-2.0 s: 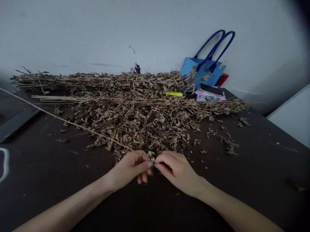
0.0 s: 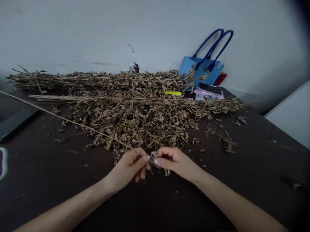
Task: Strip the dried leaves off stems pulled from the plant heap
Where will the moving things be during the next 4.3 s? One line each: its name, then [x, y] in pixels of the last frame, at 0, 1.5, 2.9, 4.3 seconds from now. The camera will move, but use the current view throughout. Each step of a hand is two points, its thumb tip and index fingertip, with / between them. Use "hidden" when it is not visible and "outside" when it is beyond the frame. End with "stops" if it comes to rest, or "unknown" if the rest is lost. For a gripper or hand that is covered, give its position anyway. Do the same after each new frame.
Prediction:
right hand: [155, 161]/[158, 165] [160, 164]/[154, 166] [160, 172]/[157, 168] [163, 170]/[158, 173]

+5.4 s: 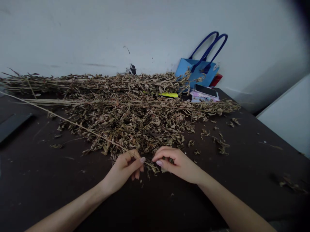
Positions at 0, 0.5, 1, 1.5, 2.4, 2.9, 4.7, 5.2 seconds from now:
long dried plant stem: [75, 124] [76, 125] [75, 127] [75, 127] [74, 127] [72, 126] [121, 103] hidden
left hand: [146, 158]/[142, 167] [145, 158]/[142, 167] [145, 160]/[142, 170] [146, 159]/[143, 170] [145, 158]/[141, 168] [149, 163]/[144, 172] [163, 197]/[156, 204] [163, 195]/[157, 202]
right hand: [158, 162]/[152, 163] [158, 167]/[150, 169] [158, 164]/[152, 168] [157, 164]/[154, 170] [157, 163]/[153, 170] [159, 155]/[154, 157] [233, 162]/[225, 160] unknown

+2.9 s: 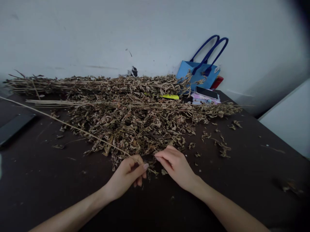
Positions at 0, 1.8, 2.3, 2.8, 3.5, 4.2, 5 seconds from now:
long dried plant stem: [75, 128] [122, 105] hidden hidden hidden hidden hidden
left hand: [150, 164]/[145, 174] [163, 199]/[156, 206] [163, 197]/[157, 204] [163, 197]/[156, 204] [161, 201]/[158, 209] outside/[183, 230] [142, 182]/[151, 178]
right hand: [159, 157]/[155, 159] [234, 165]/[226, 163] unknown

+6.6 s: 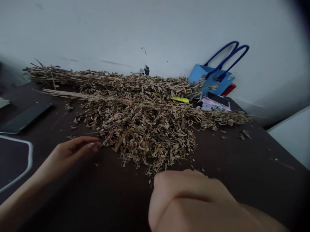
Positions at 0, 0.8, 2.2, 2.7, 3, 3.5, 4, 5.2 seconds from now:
long dried plant stem: hidden hidden hidden [121, 99] [112, 91] [107, 88] [91, 113] [104, 119]
left hand: [92, 146]/[97, 140] [120, 127]/[125, 119] [122, 125]/[127, 118] [128, 128]/[134, 122] [128, 128]/[133, 122] [124, 124]/[127, 121] [113, 120]/[116, 113] [102, 119]/[106, 118]

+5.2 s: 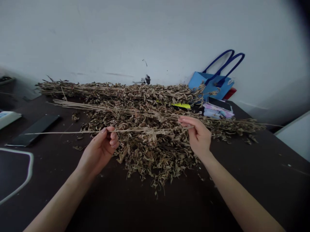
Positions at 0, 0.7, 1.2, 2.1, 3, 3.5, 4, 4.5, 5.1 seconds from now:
long dried plant stem: [111, 131] [115, 136] [124, 146] [146, 133] [145, 135] [131, 143] [136, 137] [122, 154] [118, 149]
left hand: [109, 130]/[113, 130] [138, 135]/[143, 133] [150, 146]/[157, 145] [112, 126]/[117, 125] [137, 139]/[138, 134] [145, 145]/[151, 146] [145, 146]/[150, 149] [154, 156]/[158, 151] [151, 152]/[152, 155]
right hand: [190, 126]/[182, 121] [204, 157]/[201, 153] [184, 153]/[177, 147] [199, 144]/[195, 141] [199, 144]/[196, 142] [193, 146]/[190, 146] [195, 145]/[193, 145] [182, 159]/[176, 156] [170, 170]/[165, 165]

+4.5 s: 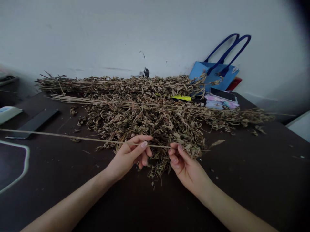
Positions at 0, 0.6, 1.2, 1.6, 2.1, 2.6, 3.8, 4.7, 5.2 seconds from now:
long dried plant stem: [114, 142] [110, 137] [109, 130] [105, 127] [106, 126] [104, 127] [99, 139] [99, 138] [99, 132]
left hand: [148, 144]/[153, 140] [146, 141]/[146, 144] [138, 133]/[139, 137] [142, 137]/[142, 141] [144, 138]/[146, 145] [149, 143]/[152, 146] [156, 156]/[160, 154] [152, 152]/[154, 158] [152, 149]/[150, 149]
right hand: [178, 147]/[173, 145] [166, 159]/[161, 154] [183, 153]/[177, 149] [179, 152]/[175, 151] [176, 153]/[172, 154] [174, 154]/[171, 156] [171, 159]/[168, 161] [174, 156]/[171, 158] [175, 155]/[172, 156]

